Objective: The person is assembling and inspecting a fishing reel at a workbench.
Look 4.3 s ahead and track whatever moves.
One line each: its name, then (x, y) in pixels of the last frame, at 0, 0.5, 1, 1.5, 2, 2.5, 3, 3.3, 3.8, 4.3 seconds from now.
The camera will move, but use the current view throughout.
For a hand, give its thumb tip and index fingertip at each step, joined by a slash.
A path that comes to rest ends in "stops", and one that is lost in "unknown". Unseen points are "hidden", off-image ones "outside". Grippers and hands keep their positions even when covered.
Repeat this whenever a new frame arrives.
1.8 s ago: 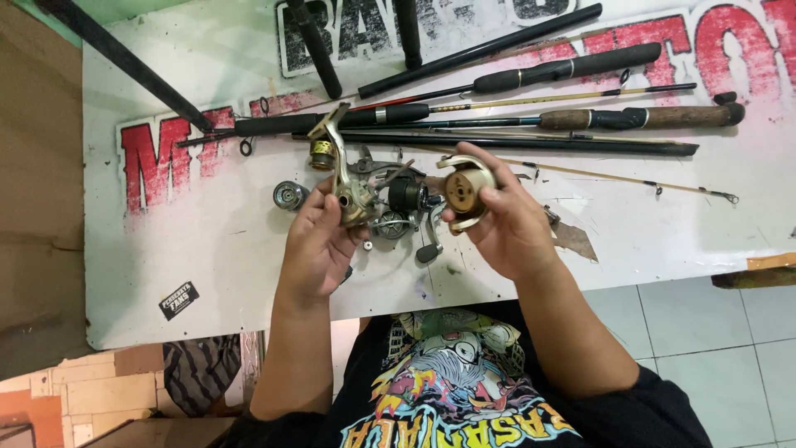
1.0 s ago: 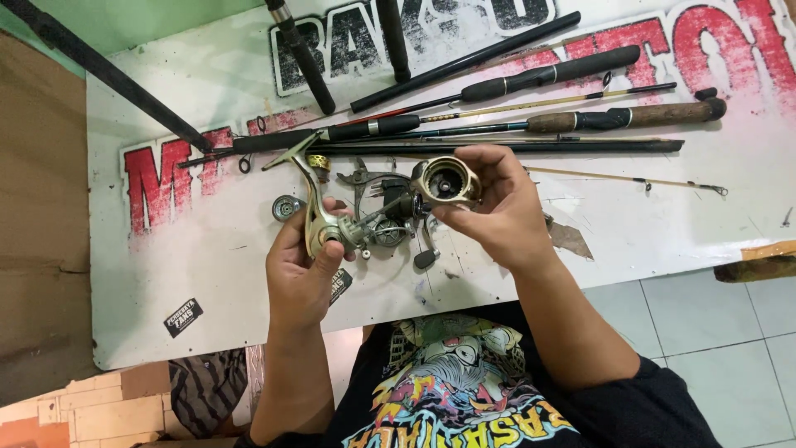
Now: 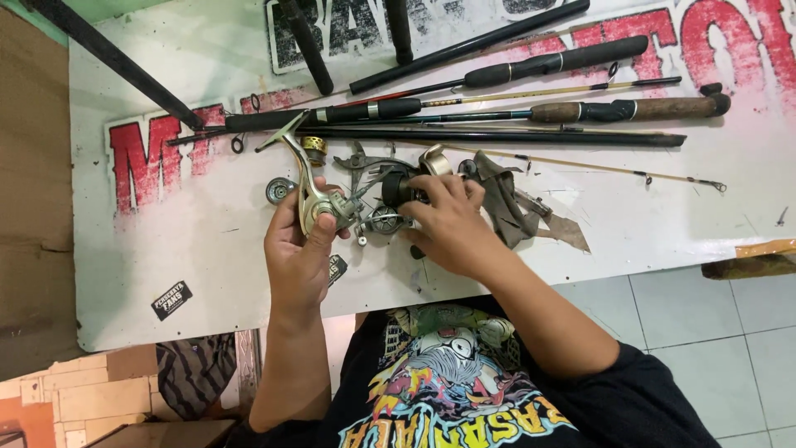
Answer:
champagne metal reel body: (321, 207) (320, 206) (361, 210) (374, 208) (373, 192) (381, 183) (387, 181) (393, 179) (341, 175) (303, 181)
silver rotor with bail wire: (386, 220) (420, 175) (461, 150) (451, 166) (428, 205) (407, 213) (400, 218) (401, 218) (388, 169) (336, 169)
left hand: (329, 216)/(319, 181) (321, 217)/(313, 182) (375, 225)/(356, 182) (394, 223)/(372, 179) (373, 213)/(370, 164) (359, 205)/(380, 153) (357, 193)/(385, 152) (362, 202)/(388, 164) (370, 200)/(351, 176) (340, 197)/(318, 168)
right hand: (408, 230)/(400, 209) (483, 140)/(470, 159) (515, 130)/(495, 153) (472, 168)/(466, 148) (405, 229)/(419, 174) (395, 230)/(402, 184) (395, 236)/(394, 196) (394, 242)/(396, 194) (417, 189)/(422, 142) (414, 209)/(414, 211)

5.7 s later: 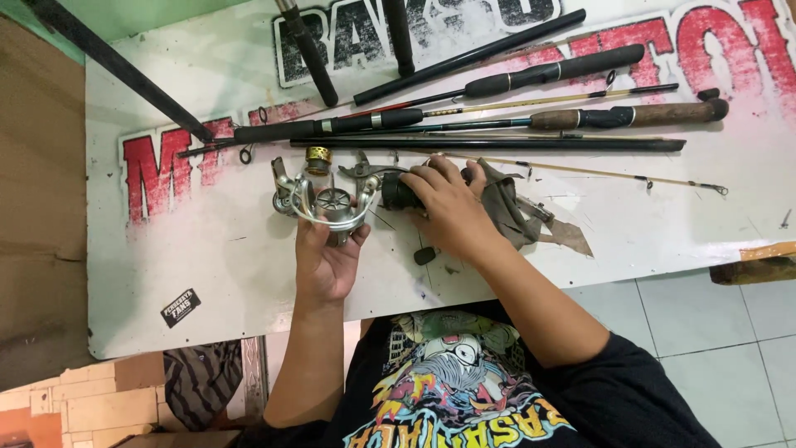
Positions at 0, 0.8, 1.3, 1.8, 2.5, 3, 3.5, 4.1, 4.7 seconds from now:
champagne metal reel body: (317, 218) (310, 216) (328, 207) (345, 221) (342, 214) (348, 212) (343, 213) (359, 200) (360, 199)
silver rotor with bail wire: (333, 204) (331, 217) (359, 218) (374, 221) (371, 221) (375, 221) (374, 230) (382, 230) (384, 224)
black spool with fishing line: (399, 190) (534, 119) (451, 180) (417, 213) (406, 220) stops
left hand: (320, 218)/(317, 192) (313, 228)/(318, 200) (344, 232)/(343, 185) (378, 242)/(357, 192) (370, 239)/(357, 191) (375, 241)/(362, 193) (380, 239)/(360, 197) (355, 252)/(376, 190) (391, 254)/(376, 195)
right hand: (413, 216)/(405, 176) (565, 130)/(545, 107) (449, 212)/(459, 139) (421, 233)/(416, 178) (413, 240)/(403, 195) (417, 240)/(405, 194) (405, 248)/(401, 195) (415, 251)/(408, 191) (408, 257)/(401, 199)

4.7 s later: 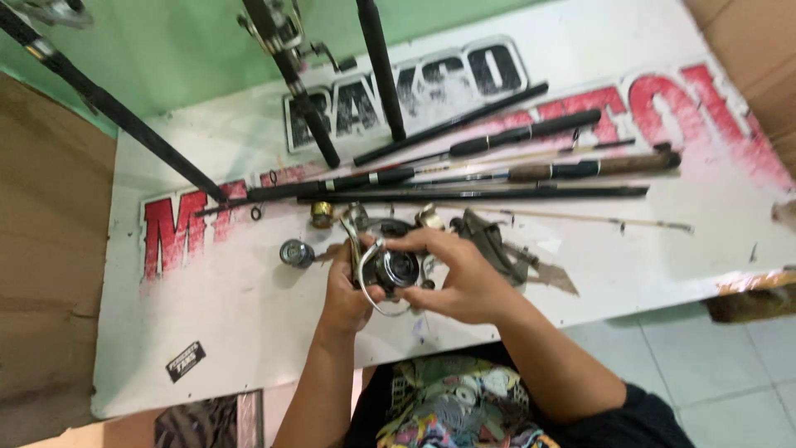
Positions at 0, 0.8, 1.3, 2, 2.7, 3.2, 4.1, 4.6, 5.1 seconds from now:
champagne metal reel body: (357, 249) (365, 259) (358, 251) (372, 261) (382, 279) (368, 262) (361, 268) stops
silver rotor with bail wire: (378, 270) (386, 279) (384, 259) (393, 258) (402, 286) (392, 262) (384, 264) (382, 263) (380, 258)
black spool with fishing line: (396, 268) (403, 273) (398, 257) (408, 255) (425, 288) (412, 259) (405, 260) (404, 261) (402, 254)
left hand: (384, 296)/(372, 246) (386, 294)/(381, 245) (384, 276)/(374, 231) (414, 273)/(390, 243) (419, 312)/(403, 262) (399, 283)/(383, 240) (403, 286)/(380, 245) (406, 288)/(375, 246) (407, 282)/(370, 240)
right hand: (398, 294)/(390, 242) (426, 275)/(410, 262) (431, 274)/(423, 274) (434, 283)/(434, 285) (433, 269)/(439, 269) (432, 266)/(432, 266) (437, 274)/(437, 273) (436, 276)/(440, 276) (435, 272)/(436, 266)

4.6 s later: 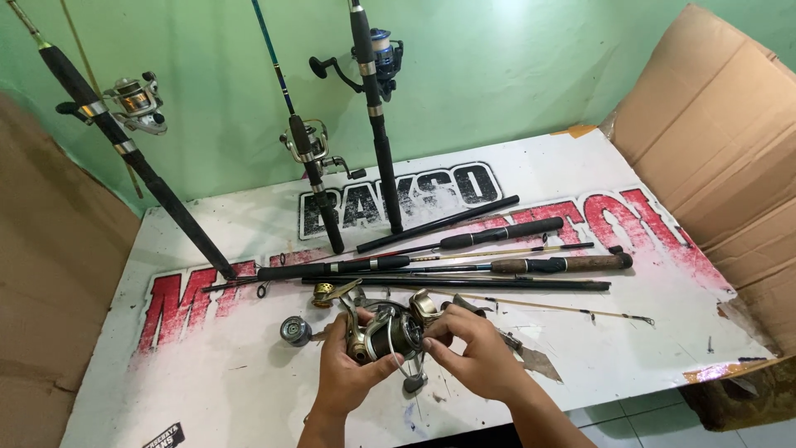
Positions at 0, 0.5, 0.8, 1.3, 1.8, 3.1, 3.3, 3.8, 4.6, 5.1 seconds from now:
champagne metal reel body: (358, 341) (357, 340) (360, 341) (359, 335) (347, 326) (360, 308) (362, 304) (343, 304) (344, 298) (316, 300)
silver rotor with bail wire: (378, 336) (377, 332) (380, 333) (384, 328) (373, 319) (389, 318) (385, 324) (365, 327) (373, 312) (338, 321)
black spool with fishing line: (398, 333) (396, 328) (400, 326) (402, 319) (380, 307) (394, 310) (387, 319) (366, 316) (370, 303) (330, 314)
left hand: (399, 359)/(373, 321) (400, 355)/(368, 316) (405, 357)/(372, 322) (416, 348)/(373, 317) (393, 333)/(353, 308) (379, 337)/(373, 318) (371, 340)/(373, 330) (361, 332)/(362, 311) (355, 329)/(359, 306) (333, 327)/(337, 314)
right hand: (426, 347)/(429, 348) (425, 345)/(426, 339) (426, 341)/(427, 340) (419, 332)/(419, 330) (414, 334)/(403, 309) (389, 332)/(402, 290) (392, 335)/(399, 298) (399, 333)/(399, 311) (404, 341)/(400, 335) (464, 295)/(465, 288)

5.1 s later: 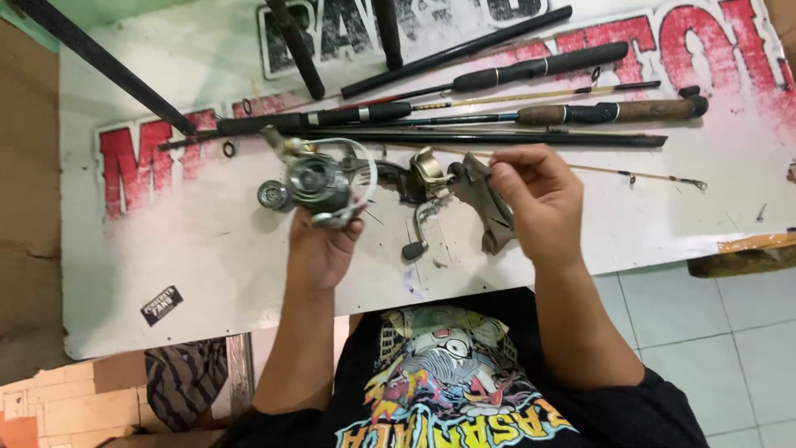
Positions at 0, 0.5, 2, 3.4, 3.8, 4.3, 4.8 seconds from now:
champagne metal reel body: (294, 164) (257, 185) (340, 225) (334, 228) (333, 231) (343, 226) (348, 223)
silver rotor with bail wire: (326, 190) (290, 215) (371, 216) (365, 219) (362, 224) (372, 220) (376, 220)
black spool with fishing line: (315, 182) (276, 213) (397, 219) (393, 224) (387, 229) (396, 225) (399, 224)
small black drag knob: (456, 171) (456, 171) (415, 218) (420, 220) (417, 225) (422, 229) (423, 230)
left hand: (321, 199)/(324, 181) (252, 230)/(291, 188) (370, 237)/(350, 196) (374, 245)/(348, 199) (391, 262)/(351, 206) (400, 255)/(361, 201) (393, 251)/(364, 195)
right hand: (496, 170)/(499, 159) (471, 174)/(471, 154) (430, 219)/(429, 184) (426, 229)/(419, 204) (416, 235)/(415, 208) (413, 232)/(425, 197) (420, 242)/(432, 233)

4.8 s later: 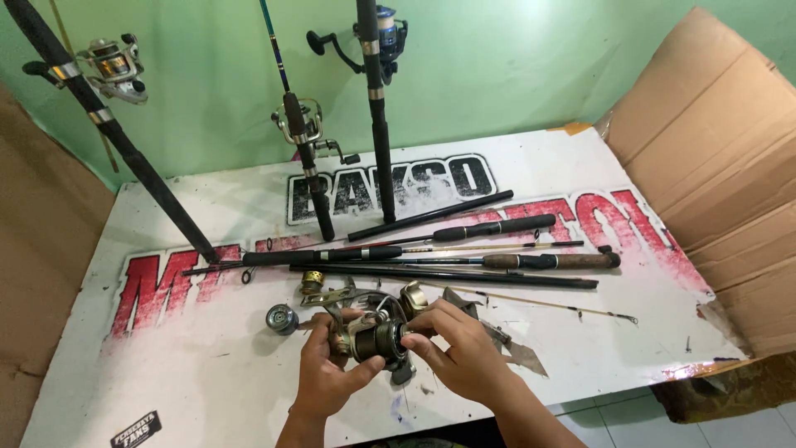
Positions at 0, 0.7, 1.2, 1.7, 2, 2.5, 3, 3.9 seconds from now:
champagne metal reel body: (342, 339) (342, 335) (345, 336) (343, 333) (342, 331) (344, 327) (344, 324) (346, 307)
silver rotor with bail wire: (366, 336) (364, 331) (366, 333) (363, 329) (363, 326) (364, 322) (365, 318) (367, 301)
black spool with fishing line: (384, 340) (383, 335) (387, 334) (384, 331) (383, 328) (385, 325) (385, 321) (386, 303)
small black drag knob: (405, 337) (407, 333) (409, 334) (406, 329) (407, 326) (408, 323) (408, 320) (406, 303)
left hand: (378, 364)/(357, 315) (379, 359)/(360, 311) (381, 358)/(363, 311) (376, 356)/(358, 308) (378, 354)/(357, 305) (379, 349)/(358, 302) (380, 346)/(359, 299) (380, 326)/(361, 284)
right hand: (404, 341)/(413, 336) (406, 348)/(404, 324) (408, 344)/(410, 324) (410, 344)/(401, 325) (407, 350)/(405, 314) (410, 338)/(403, 316) (406, 333)/(407, 311) (408, 317)/(399, 297)

